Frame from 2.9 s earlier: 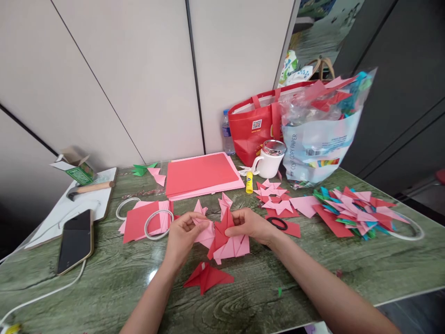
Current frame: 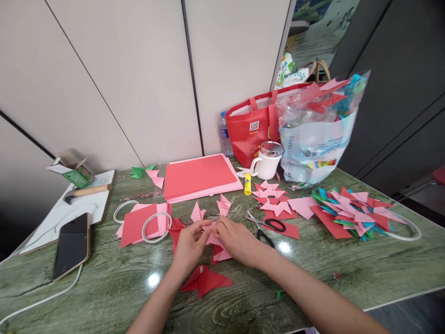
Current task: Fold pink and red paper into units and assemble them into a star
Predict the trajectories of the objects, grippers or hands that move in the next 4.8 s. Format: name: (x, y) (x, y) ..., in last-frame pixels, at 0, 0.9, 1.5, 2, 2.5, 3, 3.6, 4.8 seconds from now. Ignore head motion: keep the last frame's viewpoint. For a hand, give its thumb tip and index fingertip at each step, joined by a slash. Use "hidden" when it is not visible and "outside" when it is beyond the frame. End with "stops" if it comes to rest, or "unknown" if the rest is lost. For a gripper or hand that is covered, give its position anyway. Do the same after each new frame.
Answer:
folded pink paper unit: (213, 233) (214, 229) (216, 232) (214, 228) (214, 230) (216, 230) (210, 223) (211, 225)
left hand: (213, 229)/(214, 225) (211, 227)/(211, 218) (212, 228)/(212, 220) (209, 229)/(211, 219) (214, 231)/(213, 222) (216, 232)/(215, 221) (211, 226)/(209, 213) (213, 230)/(211, 217)
right hand: (216, 235)/(217, 236) (219, 225)/(214, 227) (220, 225)/(218, 228) (222, 225)/(218, 224) (218, 228)/(215, 222) (219, 228)/(215, 223) (221, 225)/(219, 222) (219, 229)/(219, 232)

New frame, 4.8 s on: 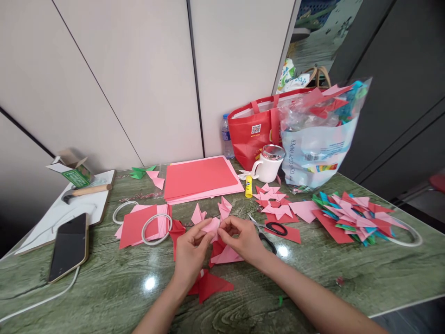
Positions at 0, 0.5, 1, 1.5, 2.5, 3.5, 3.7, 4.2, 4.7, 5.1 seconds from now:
left hand: (215, 232)/(212, 220) (215, 232)/(213, 221) (216, 233)/(214, 222) (215, 231)/(214, 221) (217, 232)/(216, 223) (217, 233)/(217, 223) stops

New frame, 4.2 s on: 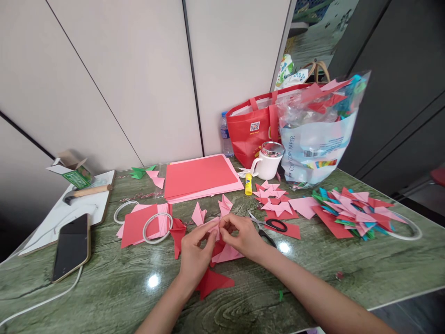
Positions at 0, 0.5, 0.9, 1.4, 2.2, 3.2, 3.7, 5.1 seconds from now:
folded pink paper unit: (215, 226) (214, 226) (215, 227) (216, 227) (215, 226) (200, 219) (197, 218) (206, 221)
white tape backing strip: hidden hidden hidden hidden hidden (249, 296) (254, 279) (254, 279)
left hand: (217, 232)/(220, 222) (215, 231)/(218, 220) (217, 231)/(220, 220) (217, 232)/(219, 220) (216, 230)/(219, 219) (190, 214)/(191, 208) (188, 214)/(187, 208) (205, 223)/(207, 214)
right hand: (222, 231)/(222, 232) (220, 230)/(220, 228) (220, 231)/(220, 230) (221, 231)/(220, 231) (220, 229)/(221, 230) (242, 274)/(237, 278) (225, 248)/(228, 231) unknown

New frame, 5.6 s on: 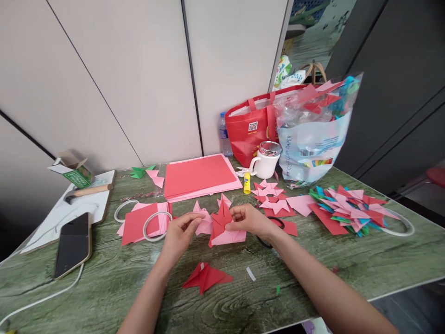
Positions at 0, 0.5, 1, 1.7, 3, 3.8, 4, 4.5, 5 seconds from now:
folded pink paper unit: (204, 224) (204, 232) (206, 233) (205, 233) (206, 233) (205, 231) (205, 230) (204, 225) (205, 225)
joined red and pink paper units: (225, 227) (225, 233) (226, 234) (225, 236) (225, 234) stops
left hand: (202, 220)/(206, 219) (207, 222)/(206, 225) (208, 223)/(208, 224) (210, 223)/(206, 215) (211, 224)/(209, 217) (210, 221)/(208, 214) (208, 220)/(207, 213) (202, 214)/(201, 216) (205, 216)/(205, 212)
right hand: (224, 229)/(239, 224) (225, 237)/(234, 230) (226, 237)/(238, 230) (225, 240)/(235, 234) (223, 239)/(229, 233) (223, 237)/(229, 231) (223, 237)/(231, 232) (225, 237)/(234, 231) (226, 236)/(236, 230)

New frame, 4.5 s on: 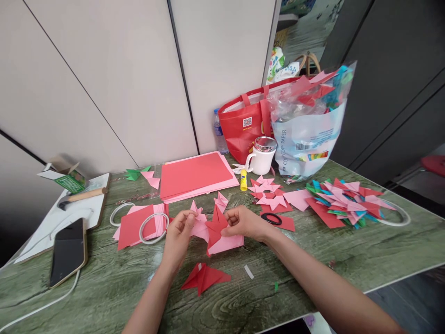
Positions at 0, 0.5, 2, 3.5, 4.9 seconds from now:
folded pink paper unit: (200, 225) (201, 226) (202, 238) (198, 230) (198, 229)
left hand: (197, 215)/(197, 217) (200, 217)/(201, 212) (204, 221)/(205, 219) (204, 223)/(203, 215) (207, 225)/(205, 217)

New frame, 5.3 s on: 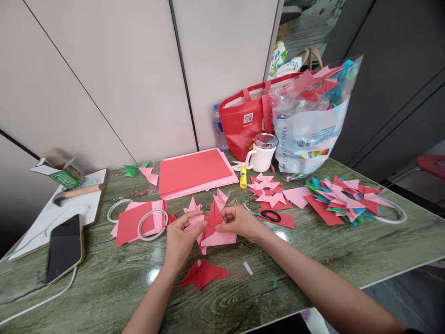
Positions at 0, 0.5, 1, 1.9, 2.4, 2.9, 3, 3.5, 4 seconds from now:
folded pink paper unit: (196, 225) (195, 226) (194, 228) (189, 224) (186, 222) (182, 220) (182, 220) (187, 221) (195, 219)
joined red and pink paper units: (216, 228) (216, 228) (215, 229) (211, 226) (209, 223) (206, 220) (206, 220) (210, 224) (218, 237)
left hand: (208, 222)/(203, 212) (206, 222)/(206, 216) (206, 221)/(206, 218) (201, 219)/(201, 214) (199, 217)/(198, 211) (195, 215)/(194, 209) (195, 215)/(194, 209) (200, 218)/(199, 212) (209, 223)/(197, 204)
right hand: (215, 230)/(229, 225) (215, 229)/(227, 225) (214, 230)/(227, 226) (215, 233)/(213, 217) (214, 233)/(214, 211) (213, 229)/(211, 204) (214, 229)/(211, 205) (218, 213)/(217, 198) (217, 227)/(213, 211)

